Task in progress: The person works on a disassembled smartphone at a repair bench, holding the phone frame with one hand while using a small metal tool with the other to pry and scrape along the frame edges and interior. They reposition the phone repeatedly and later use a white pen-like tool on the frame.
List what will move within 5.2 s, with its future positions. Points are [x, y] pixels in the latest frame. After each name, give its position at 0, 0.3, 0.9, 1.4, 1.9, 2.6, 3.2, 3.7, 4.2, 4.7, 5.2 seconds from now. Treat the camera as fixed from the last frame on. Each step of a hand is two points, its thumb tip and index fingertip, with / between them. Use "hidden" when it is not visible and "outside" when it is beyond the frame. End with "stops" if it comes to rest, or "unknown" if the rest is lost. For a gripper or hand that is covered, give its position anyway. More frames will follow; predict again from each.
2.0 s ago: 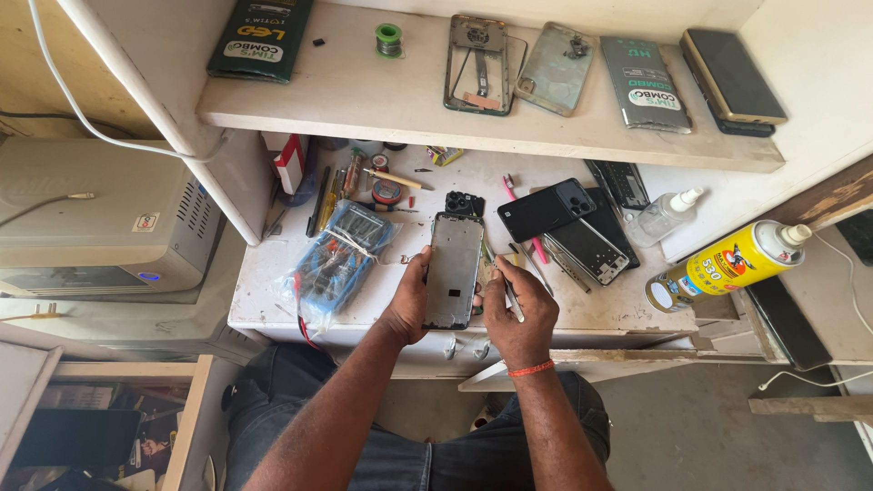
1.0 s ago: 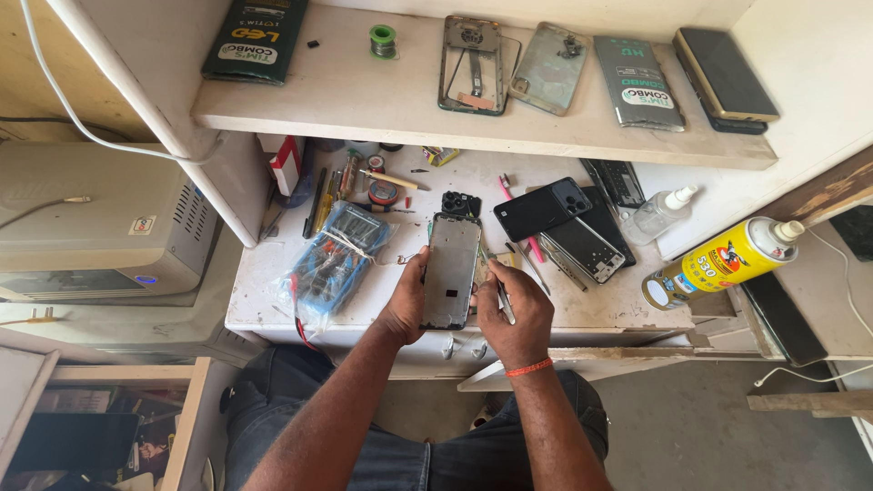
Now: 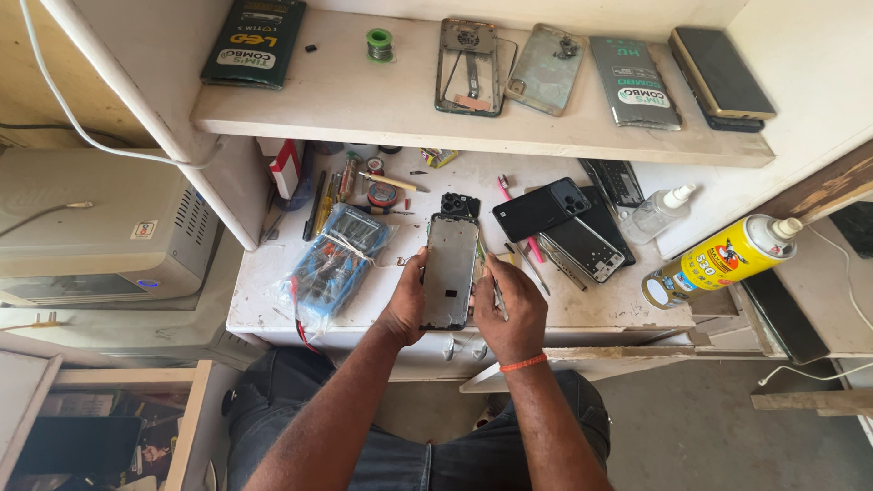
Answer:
gray smartphone frame: [449, 271] [450, 272] [446, 270] [444, 270] [445, 271] [444, 270] [436, 266] [436, 264] [434, 254] stops
metal tweezers: [495, 286] [496, 272] [487, 301] [486, 322] [485, 330] [483, 340] [481, 362] stops
left hand: [424, 250]/[465, 264] [425, 249]/[461, 259] [420, 249]/[460, 262] [415, 248]/[459, 259] [418, 247]/[456, 257] [416, 242]/[460, 254] [406, 239]/[452, 249] [407, 238]/[451, 248] [398, 228]/[455, 240] [396, 225]/[454, 234] [393, 226]/[450, 234]
right hand: [486, 274]/[489, 256] [486, 263]/[490, 244] [480, 290]/[482, 270] [477, 310]/[478, 290] [478, 317]/[480, 297] [474, 330]/[476, 311] [472, 354]/[473, 335] stops

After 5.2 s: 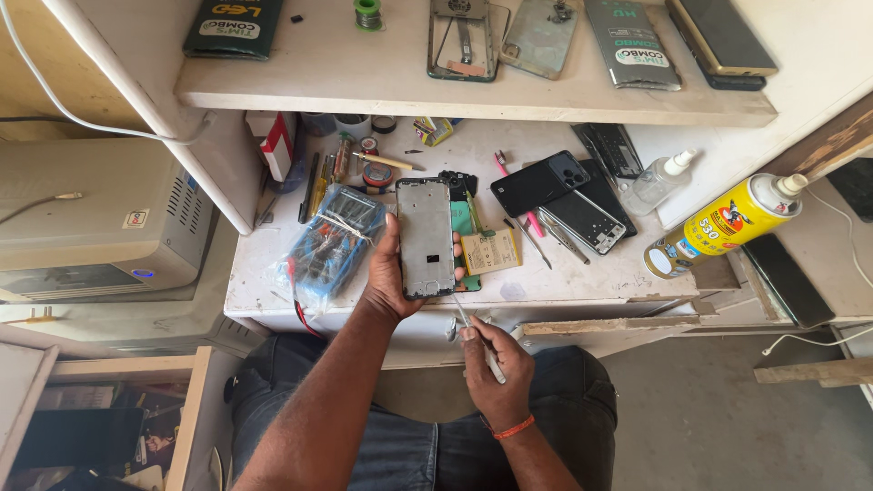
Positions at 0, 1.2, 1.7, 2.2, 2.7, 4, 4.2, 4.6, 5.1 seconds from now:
metal tweezers: [479, 341] [459, 348] [468, 340] [435, 346] [439, 344] [472, 348] [491, 334] [473, 338] [472, 344]
right hand: [467, 332]/[469, 316] [450, 337]/[451, 319] [459, 333]/[461, 315] [427, 340]/[429, 322] [432, 339]/[433, 321] [463, 332]/[466, 314] [480, 325]/[483, 309] [463, 330]/[465, 312] [458, 336]/[456, 316]

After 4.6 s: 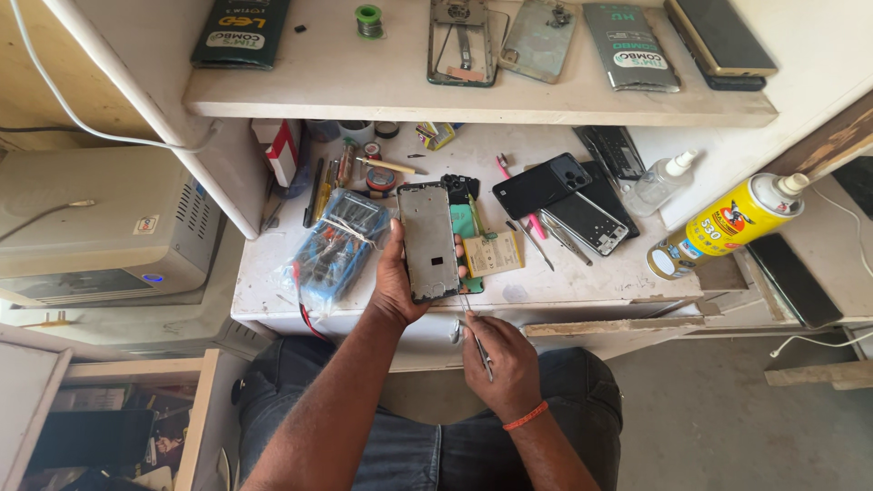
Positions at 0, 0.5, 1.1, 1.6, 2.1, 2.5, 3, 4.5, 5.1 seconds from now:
metal tweezers: [477, 341] [477, 347] [474, 341] [494, 330] [499, 321] [499, 314] [501, 287] [481, 268] [486, 265]
right hand: [468, 333]/[469, 315] [462, 339]/[461, 319] [465, 337]/[464, 318] [484, 322]/[478, 310] [492, 314]/[483, 307] [495, 308]/[485, 305] [477, 285]/[484, 275] [470, 269]/[470, 272] [472, 269]/[480, 269]

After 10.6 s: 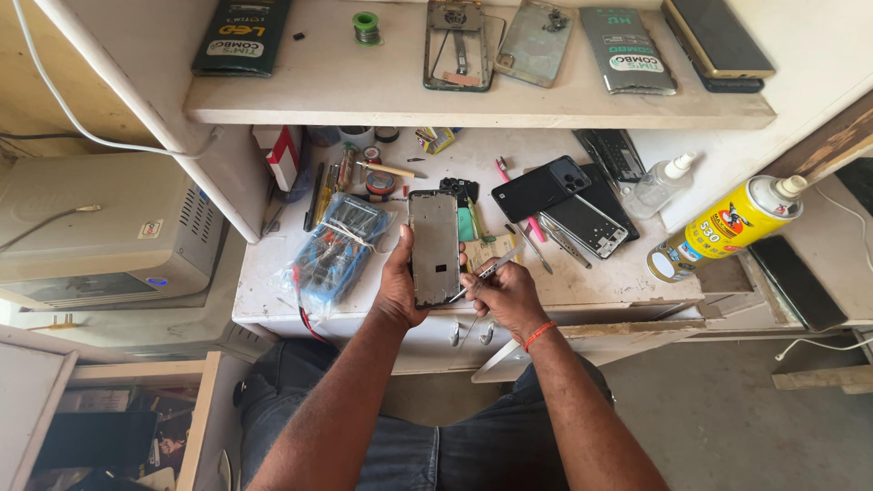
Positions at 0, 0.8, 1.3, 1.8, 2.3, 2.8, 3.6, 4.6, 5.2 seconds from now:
metal tweezers: [486, 273] [476, 289] [462, 314] [440, 347] [435, 327] [439, 337] [441, 248] [483, 197] [482, 214]
left hand: [399, 224]/[455, 238] [384, 225]/[443, 230] [371, 227]/[445, 233] [386, 238]/[444, 232] [397, 238]/[446, 235] [394, 237]/[447, 234] [413, 236]/[450, 244] [425, 241]/[463, 249] [426, 238]/[461, 244]
right hand: [463, 279]/[467, 279] [449, 294]/[454, 294] [437, 313]/[437, 313] [425, 337]/[426, 320] [421, 316]/[420, 301] [422, 326]/[422, 311] [426, 267]/[427, 264] [455, 206]/[452, 207] [456, 215]/[455, 205]

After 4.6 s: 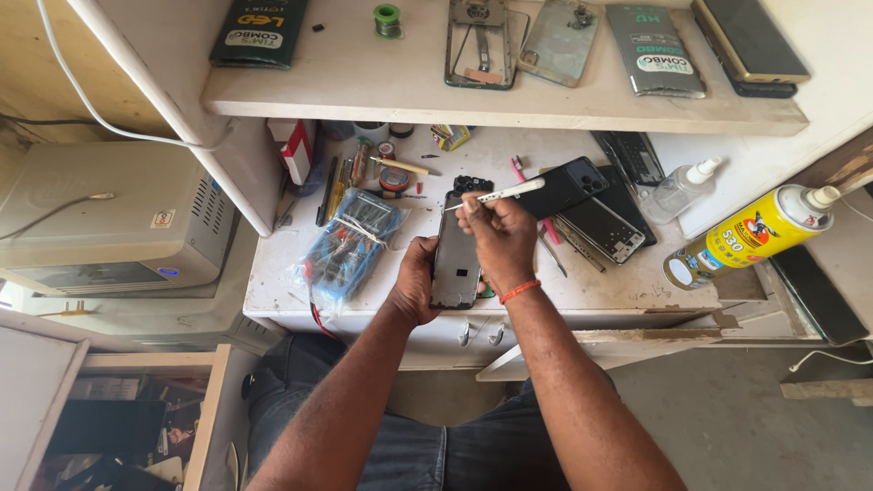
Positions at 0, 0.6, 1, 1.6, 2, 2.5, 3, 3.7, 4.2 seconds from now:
gray smartphone frame: [458, 251] [459, 250] [460, 244] [450, 243] [447, 243] [441, 238] [434, 239] [445, 250] [444, 261]
metal tweezers: [495, 195] [494, 212] [453, 320] [473, 337] [496, 329] [499, 316] [492, 320] [515, 325] [504, 327]
left hand: [435, 237]/[473, 246] [436, 234]/[471, 242] [435, 234]/[480, 237] [426, 229]/[470, 230] [422, 229]/[465, 232] [415, 227]/[456, 228] [409, 229]/[451, 229] [416, 240]/[455, 238] [411, 243]/[459, 247]
right hand: [467, 203]/[463, 204] [467, 212]/[467, 202] [437, 307]/[440, 286] [454, 325]/[452, 309] [481, 320]/[482, 306] [480, 306]/[480, 294] [471, 309]/[473, 297] [489, 318]/[489, 310] [480, 322]/[479, 312]

